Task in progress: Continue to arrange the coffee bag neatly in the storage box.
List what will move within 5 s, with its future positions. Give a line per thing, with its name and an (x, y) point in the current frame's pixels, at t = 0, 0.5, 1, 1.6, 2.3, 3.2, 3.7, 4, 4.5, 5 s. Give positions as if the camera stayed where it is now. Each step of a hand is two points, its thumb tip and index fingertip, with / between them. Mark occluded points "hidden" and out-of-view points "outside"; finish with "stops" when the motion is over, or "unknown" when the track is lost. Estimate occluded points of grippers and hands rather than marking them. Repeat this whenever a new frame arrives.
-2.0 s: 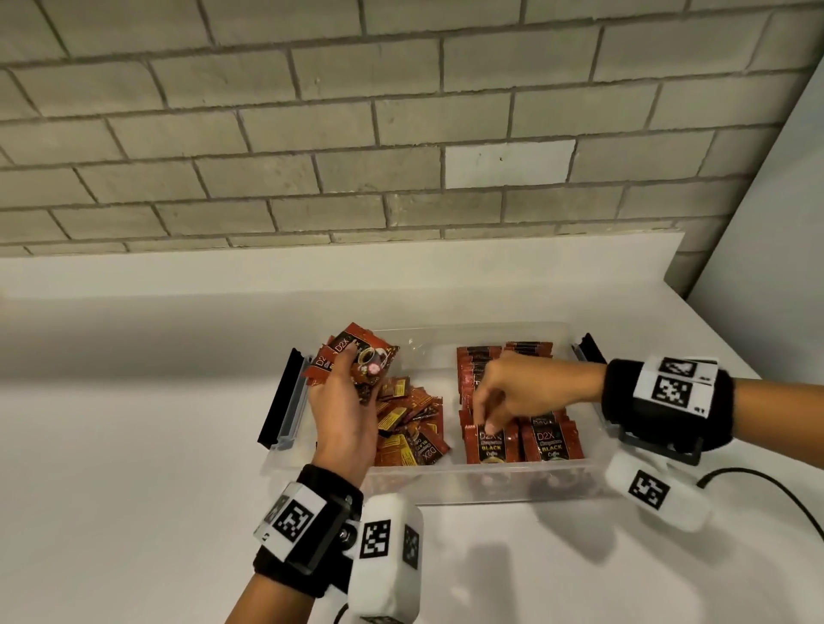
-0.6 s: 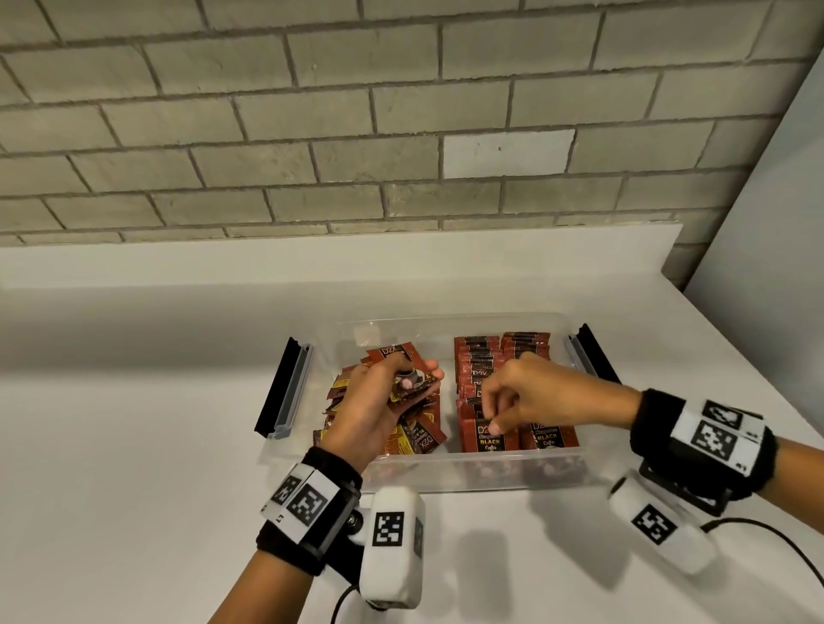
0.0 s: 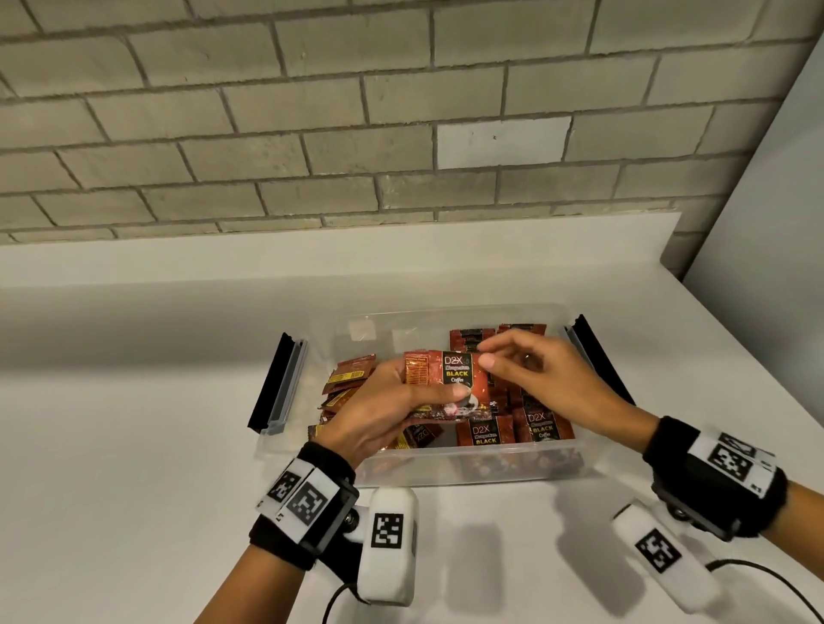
small bunch of red coffee sachets: (431, 380) (412, 374) (425, 353) hidden hidden hidden hidden hidden hidden hidden
red coffee sachet: (458, 382) (537, 382) (546, 425) (540, 413) stops
red coffee sachet: hidden hidden hidden (471, 380) (479, 421) (475, 408) (483, 416) stops
left hand: (464, 395)/(463, 371) (421, 360)/(422, 353) (422, 366)/(439, 345) (459, 400)/(458, 334) (480, 400)/(454, 311) (432, 400)/(459, 383) (443, 413)/(485, 396) (443, 416)/(474, 399) (461, 417)/(470, 354) (455, 419)/(480, 382)
right hand: (487, 364)/(476, 349) (550, 357)/(545, 354) (542, 411)/(544, 406) (489, 358)/(481, 328) (475, 403)/(467, 386) (478, 419)/(490, 393) (498, 394)/(506, 366) (541, 396)/(555, 392) (539, 405)/(547, 397) (534, 417)/(538, 381)

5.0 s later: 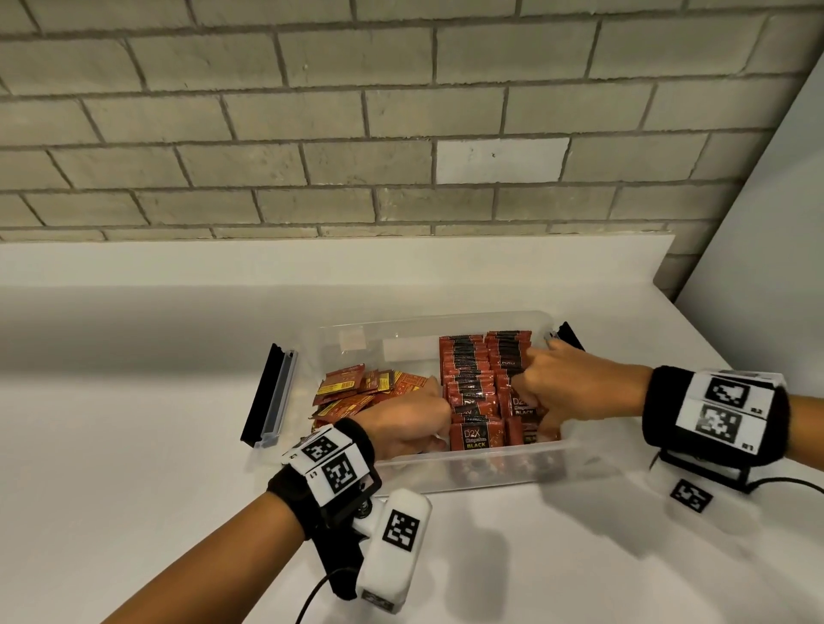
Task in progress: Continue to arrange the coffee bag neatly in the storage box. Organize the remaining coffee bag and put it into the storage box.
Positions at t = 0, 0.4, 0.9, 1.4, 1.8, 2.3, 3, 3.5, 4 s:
large bunch of red coffee sachets: (363, 392) (363, 392) (363, 392) (352, 418) (346, 423) (329, 423) (317, 417) (316, 420) (362, 397)
left hand: (447, 439)/(473, 401) (432, 438)/(474, 425) (383, 370)/(395, 348) (335, 444)/(355, 366) (338, 433)/(358, 382) (338, 423)/(348, 374) (329, 409)/(346, 386) (381, 431)/(370, 345) (337, 426)/(343, 375)
right hand: (526, 439)/(531, 401) (525, 395)/(520, 382) (440, 373)/(426, 369) (399, 406)/(403, 404) (375, 405)/(389, 397) (342, 430)/(366, 415) (346, 387)/(336, 400) (360, 382)/(353, 390) (405, 376)/(401, 370)

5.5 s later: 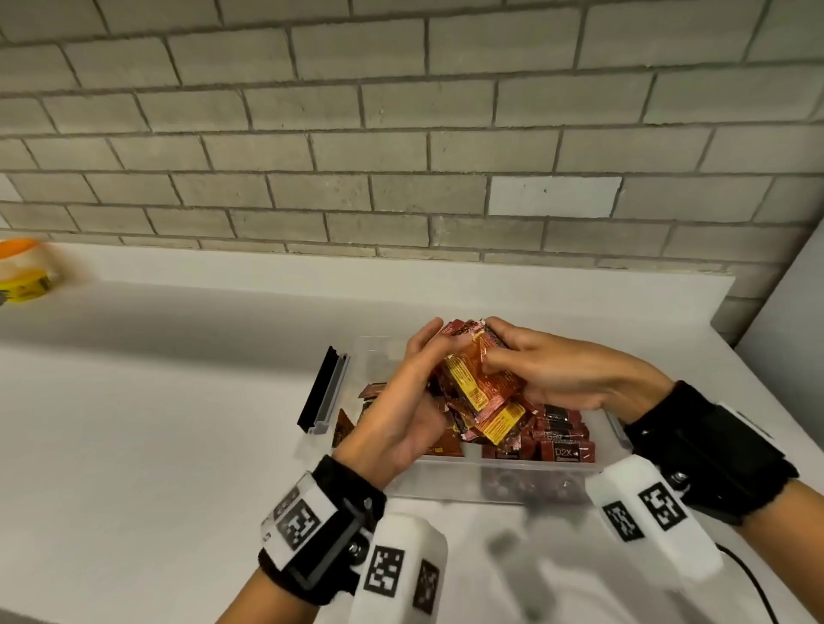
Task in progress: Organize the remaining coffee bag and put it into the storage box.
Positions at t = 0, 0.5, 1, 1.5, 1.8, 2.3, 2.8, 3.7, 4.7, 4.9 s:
large bunch of red coffee sachets: (479, 383) (493, 411) (501, 406) (510, 404) (518, 416) (516, 420) (522, 423) (520, 418) (541, 457) (533, 445)
left hand: (472, 348)/(457, 321) (501, 402)/(528, 377) (503, 376)/(520, 380) (514, 383)/(497, 378) (519, 397)/(512, 382) (525, 422)/(524, 406) (527, 413)/(523, 390) (514, 376)/(515, 362) (536, 455)/(540, 421) (533, 427)/(521, 391)
right hand: (467, 360)/(450, 330) (485, 378)/(477, 342) (529, 373)/(534, 366) (560, 376)/(546, 372) (570, 377)/(548, 364) (562, 373)/(542, 350) (569, 381)/(550, 351) (550, 386)/(534, 362) (584, 437)/(560, 406) (581, 443)/(555, 411)

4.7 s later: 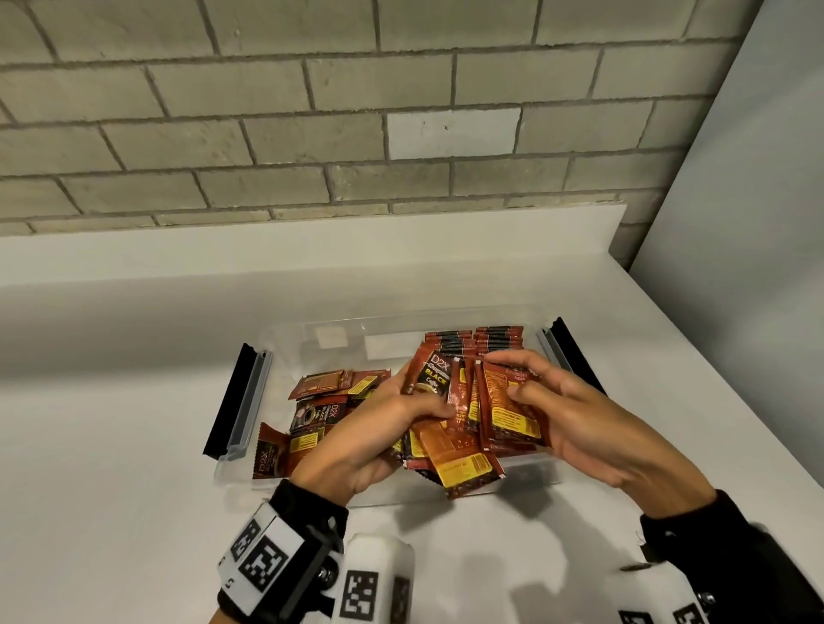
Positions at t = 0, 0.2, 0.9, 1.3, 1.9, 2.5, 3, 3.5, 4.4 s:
large bunch of red coffee sachets: (466, 414) (458, 404) (434, 372) (447, 364) (446, 369) (418, 344) (394, 334) (344, 328) (250, 343)
left hand: (460, 414)/(462, 377) (455, 386)/(439, 350) (430, 369)/(404, 325) (417, 342)/(438, 344) (408, 329)/(450, 345) (423, 344)/(442, 331) (399, 329)/(420, 307) (378, 323)/(383, 294) (267, 338)/(225, 288)
right hand: (505, 386)/(480, 359) (503, 392)/(475, 366) (491, 368)/(475, 344) (486, 355)/(469, 322) (467, 352)/(442, 320) (417, 336)/(427, 287) (388, 387)/(346, 308) (344, 397)/(309, 272) (345, 399)/(371, 383)

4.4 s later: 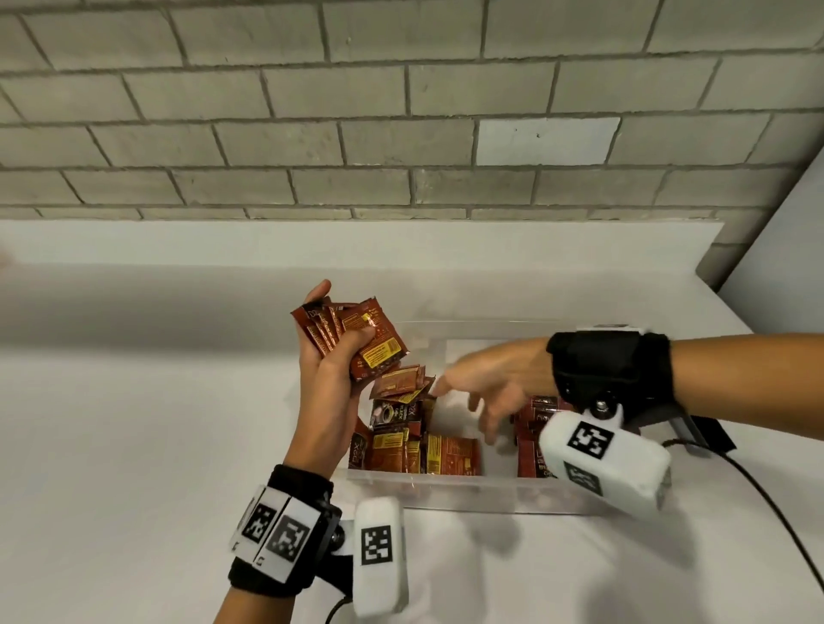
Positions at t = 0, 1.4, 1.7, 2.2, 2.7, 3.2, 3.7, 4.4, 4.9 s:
large bunch of red coffee sachets: (353, 336) (424, 357) (398, 359) (400, 361) (410, 361) (410, 360) (399, 361) stops
red coffee sachet: hidden hidden hidden hidden hidden hidden (477, 351) (474, 367) (474, 368)
left hand: (370, 332)/(333, 281) (462, 368)/(425, 303) (429, 360)/(409, 333) (416, 353)/(412, 339) (429, 356)/(422, 339) (433, 361)/(431, 336) (424, 347)/(424, 346) (417, 350)/(420, 345) (415, 343)/(419, 343)
right hand: (432, 399)/(451, 387) (462, 334)/(456, 323) (472, 326)/(466, 328) (481, 348)/(478, 350) (478, 343)/(478, 342) (451, 351)/(440, 313) (471, 333)/(473, 331) (472, 351)/(477, 350) (474, 349)/(478, 348)

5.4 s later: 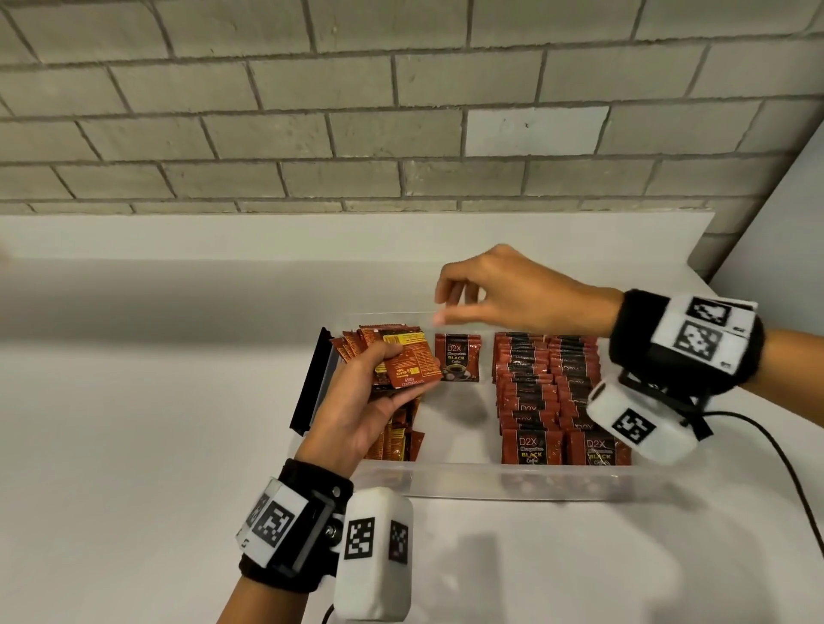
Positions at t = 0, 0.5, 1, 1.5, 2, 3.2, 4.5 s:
large bunch of red coffee sachets: (390, 356) (387, 356) (382, 355) (381, 357) (385, 359) (379, 354) (370, 355)
red coffee sachet: hidden (431, 328) (461, 369) (454, 365) (452, 400) stops
red coffee sachet: hidden hidden hidden hidden hidden (437, 350) (442, 366)
left hand: (408, 348)/(407, 336) (406, 335)/(418, 337) (404, 344)/(411, 345) (402, 346)/(409, 344) (408, 349)/(403, 341) (424, 358)/(417, 344) (407, 345)/(396, 339)
right hand: (435, 322)/(437, 303) (443, 332)/(435, 327) (461, 342)/(461, 345) (462, 336)/(468, 338) (456, 329)/(466, 330) (444, 368)/(432, 339) (461, 367)/(430, 336)

